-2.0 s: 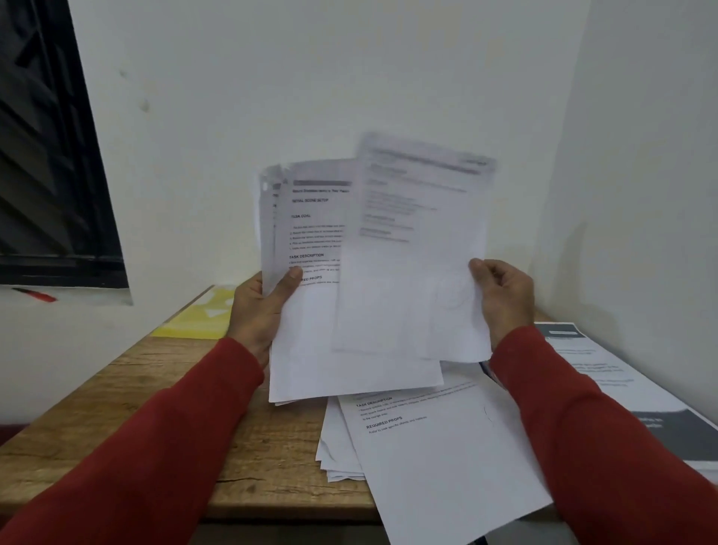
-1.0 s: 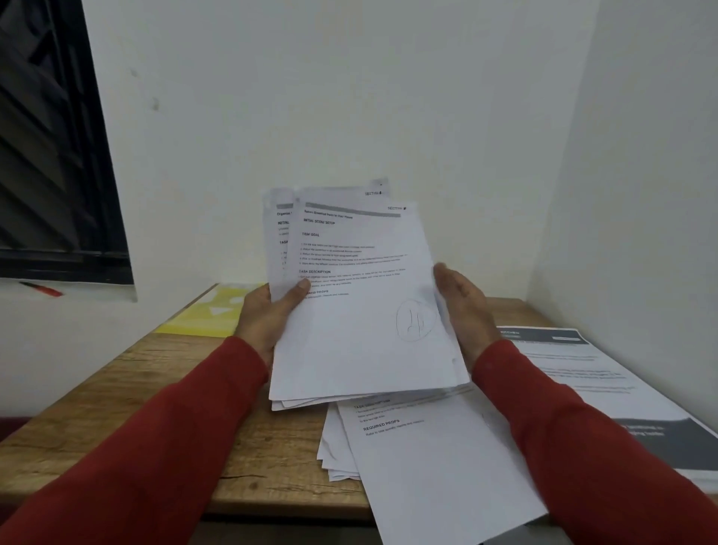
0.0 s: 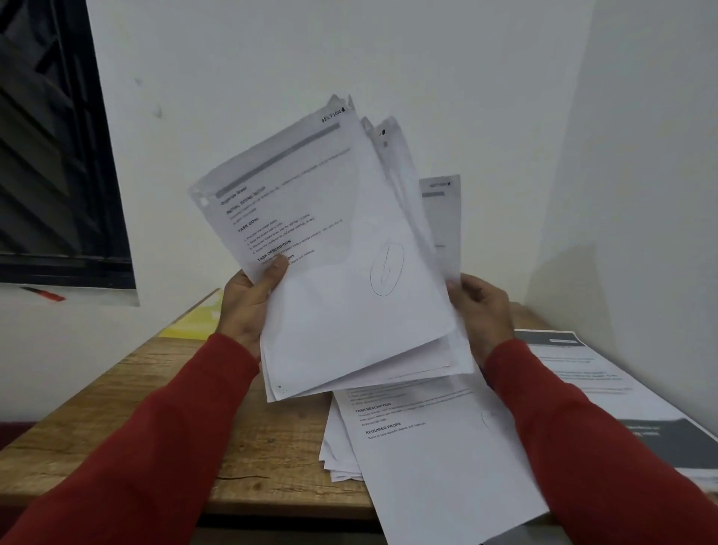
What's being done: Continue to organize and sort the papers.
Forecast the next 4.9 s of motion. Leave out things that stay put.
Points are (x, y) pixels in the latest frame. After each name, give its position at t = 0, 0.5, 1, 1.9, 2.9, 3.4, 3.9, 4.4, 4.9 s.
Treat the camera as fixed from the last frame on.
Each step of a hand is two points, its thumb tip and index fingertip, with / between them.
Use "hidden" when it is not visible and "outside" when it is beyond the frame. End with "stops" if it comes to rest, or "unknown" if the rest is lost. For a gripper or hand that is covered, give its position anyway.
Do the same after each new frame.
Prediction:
stack of printed papers with circled numbers: (342, 258) (353, 287) (320, 268) (347, 283) (328, 262) (356, 297) (400, 191) (421, 294) (232, 388)
printed paper sheet: (438, 449) (438, 449) (438, 427) hidden hidden hidden hidden hidden hidden
left hand: (285, 262)/(288, 252) (302, 284)/(304, 278) (280, 270)/(280, 262) (297, 276)/(302, 267) (289, 266)/(275, 231) (311, 280)/(274, 244) (328, 191)/(291, 150) (350, 282)/(337, 251) (200, 334)/(200, 313)
right hand: (444, 284)/(440, 277) (447, 279)/(442, 295) (462, 405)/(470, 356) (414, 265)/(401, 268) (554, 281)/(556, 268) (436, 276)/(413, 282) (460, 225)/(476, 196) (469, 283)/(474, 267) (310, 355)/(313, 328)

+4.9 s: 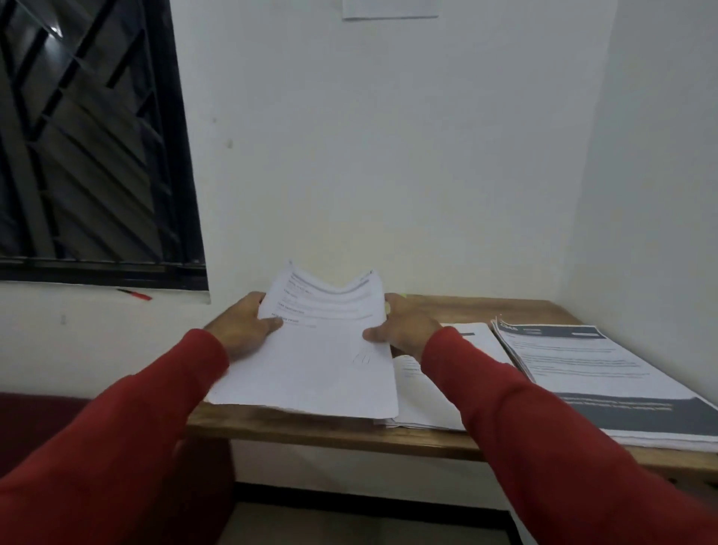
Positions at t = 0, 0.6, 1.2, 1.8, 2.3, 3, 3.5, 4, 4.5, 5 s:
stack of printed papers with circled numbers: (320, 348) (304, 367) (323, 372) stops
left hand: (280, 318)/(278, 303) (266, 346)/(253, 332) (320, 327)/(314, 307) (378, 347)/(364, 331) (367, 326)/(357, 318) (338, 332)/(333, 332) (153, 404)/(155, 402) outside unknown
right hand: (365, 335)/(368, 314) (423, 330)/(418, 322) (441, 338)/(433, 336) (422, 376)/(414, 349) (452, 326)/(444, 333) (425, 321)/(418, 312) (181, 403)/(170, 399) outside outside outside

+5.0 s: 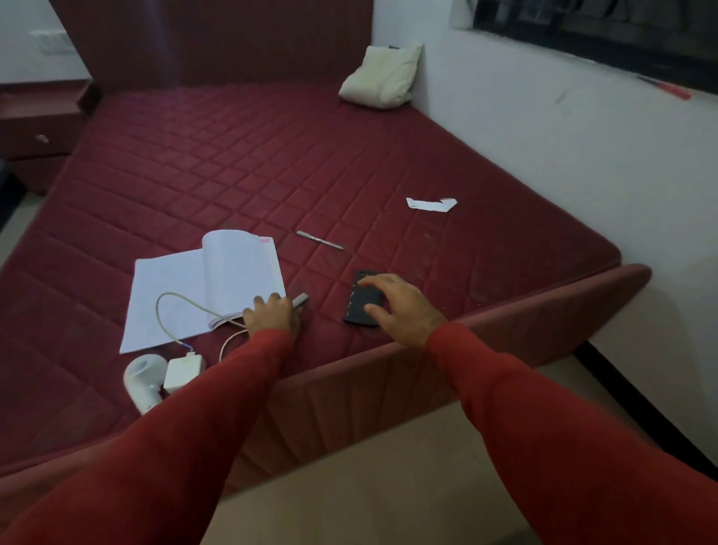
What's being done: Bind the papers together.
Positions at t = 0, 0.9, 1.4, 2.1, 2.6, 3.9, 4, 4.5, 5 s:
small blue and silver stapler: (296, 302) outside hidden hidden hidden hidden hidden hidden hidden
left hand: (298, 308)/(285, 308) outside unknown
right hand: (367, 305)/(360, 280) outside unknown

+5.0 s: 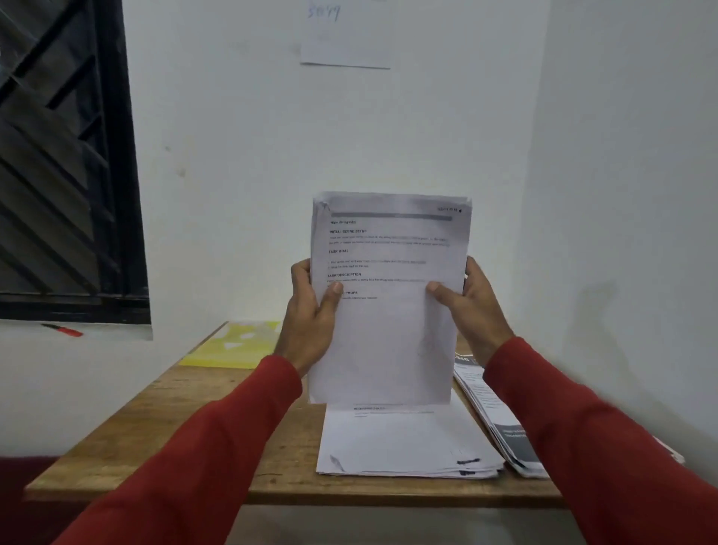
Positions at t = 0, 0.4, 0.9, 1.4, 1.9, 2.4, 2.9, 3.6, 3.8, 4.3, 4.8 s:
stack of printed papers with circled numbers: (386, 298) (397, 318) (397, 316) (396, 312) (396, 311) (387, 305) (350, 368) (355, 395) (356, 398) (351, 396) (338, 395)
small blue and silver stapler: hidden hidden hidden hidden hidden hidden hidden hidden hidden (414, 368) (417, 319)
left hand: (336, 283)/(322, 269) (351, 259)/(331, 246) (345, 231)/(347, 219) (333, 231)/(337, 223) (341, 225)/(340, 208) (321, 206)/(328, 201) (312, 296)/(315, 297) (311, 339)/(310, 341) (310, 348)/(310, 348) (307, 348)/(307, 347) (305, 346)/(305, 343)
right hand: (432, 282)/(436, 261) (441, 258)/(451, 244) (434, 222)/(424, 214) (405, 211)/(394, 216) (453, 222)/(447, 225) (443, 205)/(442, 202) (399, 307)/(401, 301) (399, 347)/(402, 339) (400, 349)/(403, 340) (417, 373)/(416, 367) (426, 313)/(427, 308)

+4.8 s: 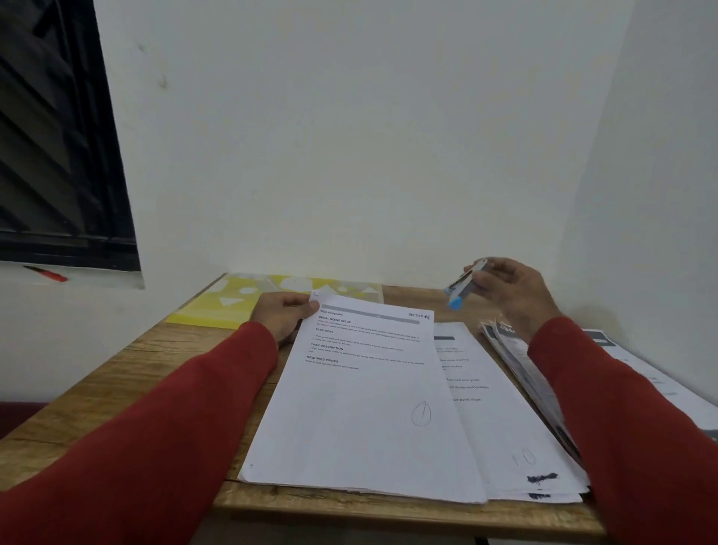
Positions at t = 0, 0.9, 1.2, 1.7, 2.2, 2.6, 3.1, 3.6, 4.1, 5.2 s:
stack of printed papers with circled numbers: (368, 388) (364, 389) (365, 391) (366, 393) (367, 395) (368, 397) (368, 398) (368, 400) stops
small blue and silver stapler: (467, 282) (374, 268) (374, 265) (385, 267) (383, 265) (390, 259) (376, 265) (361, 283) stops
left hand: (317, 307)/(316, 303) (324, 302)/(320, 297) (323, 301)/(320, 297) (325, 302)/(322, 298) (327, 302)/(323, 298) (328, 303)/(325, 299) (329, 303)/(325, 299) (329, 305)/(325, 299) (331, 303)/(327, 297) (334, 303)/(331, 297)
right hand: (471, 275)/(472, 268) (381, 257)/(381, 254) (381, 262)/(376, 255) (379, 257)/(385, 255) (374, 252)/(373, 256) (389, 249)/(382, 248) (371, 267)/(370, 262) (358, 284)/(356, 279) stops

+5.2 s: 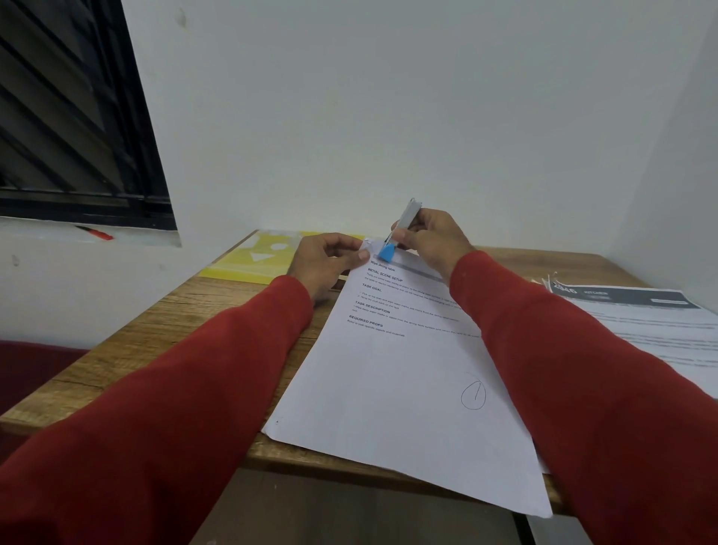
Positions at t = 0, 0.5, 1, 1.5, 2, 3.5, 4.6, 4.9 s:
stack of printed papers with circled numbers: (408, 362) (412, 357) (255, 364) (262, 532) stops
stack of printed papers with black scribbles: hidden (471, 358) (471, 358) (471, 358) (484, 362) (581, 200) (578, 208) (567, 208)
small blue and silver stapler: (401, 229) (462, 206) (455, 188) (599, 291) (589, 300) (701, 332) stops
left hand: (367, 257)/(363, 250) (354, 259)/(349, 252) (241, 272)/(232, 262) (381, 260)/(361, 274) (418, 303)/(383, 283) (469, 115)/outside (441, 69)/(486, 28) (435, 71)/(484, 26)
right hand: (394, 234)/(394, 230) (456, 199)/(454, 205) (455, 183)/(468, 184) (599, 287)/(627, 282) (576, 309)/(603, 305) (636, 142)/(703, 83) (706, 76)/(693, 40) (700, 64)/(687, 33)

